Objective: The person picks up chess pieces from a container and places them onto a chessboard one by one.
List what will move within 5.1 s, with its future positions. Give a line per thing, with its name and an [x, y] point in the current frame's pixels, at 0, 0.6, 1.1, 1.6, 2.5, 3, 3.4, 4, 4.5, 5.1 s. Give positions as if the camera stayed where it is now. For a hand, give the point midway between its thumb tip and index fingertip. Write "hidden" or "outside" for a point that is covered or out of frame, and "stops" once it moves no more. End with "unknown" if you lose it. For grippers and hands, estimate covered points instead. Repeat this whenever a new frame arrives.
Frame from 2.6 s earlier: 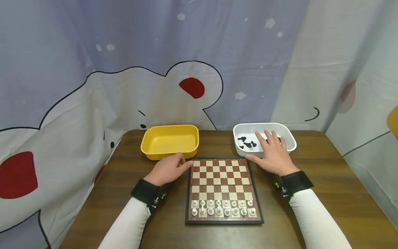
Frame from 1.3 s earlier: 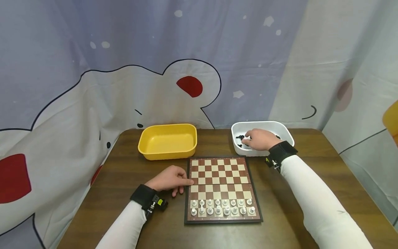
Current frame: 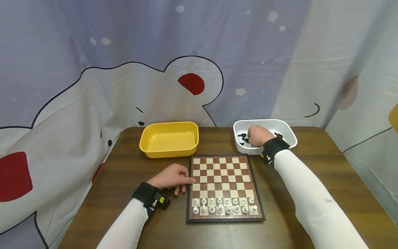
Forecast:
black chess piece: hidden hidden [252, 141] hidden hidden [214, 144] hidden hidden hidden [200, 161]
right hand: [249, 139] [250, 139] [249, 136] [244, 130] [228, 131] [210, 141] [202, 148] [200, 152] [198, 156] [197, 159]

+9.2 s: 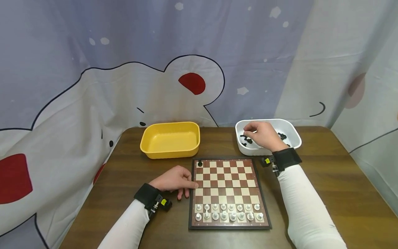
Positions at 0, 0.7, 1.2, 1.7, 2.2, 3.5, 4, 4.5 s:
right hand: [241, 131] [243, 137] [242, 140] [245, 142] [247, 144] [248, 142] [247, 140] [246, 138]

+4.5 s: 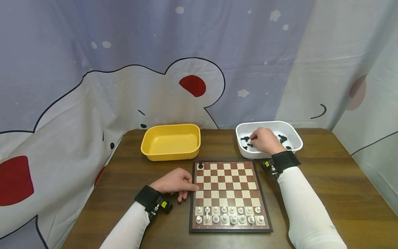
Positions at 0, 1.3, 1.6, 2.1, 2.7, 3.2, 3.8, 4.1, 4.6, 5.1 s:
black chess pawn: [251, 140] hidden hidden [211, 153] [203, 167] [201, 171] stops
right hand: [247, 140] [236, 133] [225, 137] [209, 152] [200, 166] [199, 170] stops

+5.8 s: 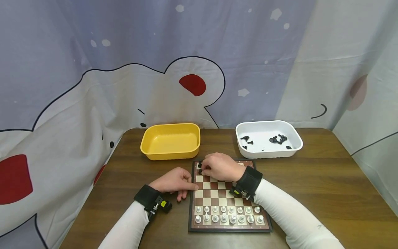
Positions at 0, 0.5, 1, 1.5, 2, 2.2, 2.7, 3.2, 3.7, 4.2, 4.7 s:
right hand: [201, 172] [200, 171] [204, 164] [221, 141] [237, 130] [242, 129] [244, 130] [242, 137] [241, 139] [241, 143] [242, 146]

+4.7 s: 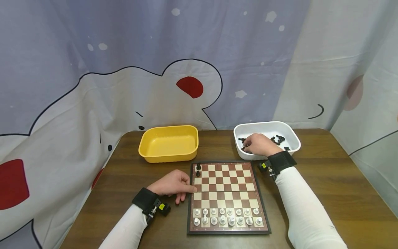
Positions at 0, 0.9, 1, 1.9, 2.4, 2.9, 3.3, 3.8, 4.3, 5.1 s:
black chess pawn: [246, 145] [247, 145] [247, 145] hidden hidden hidden hidden hidden [205, 166] [204, 172]
right hand: [240, 148] [244, 146] [244, 145] [242, 133] [229, 133] [217, 142] [211, 149] [206, 157] [202, 165] [202, 171]

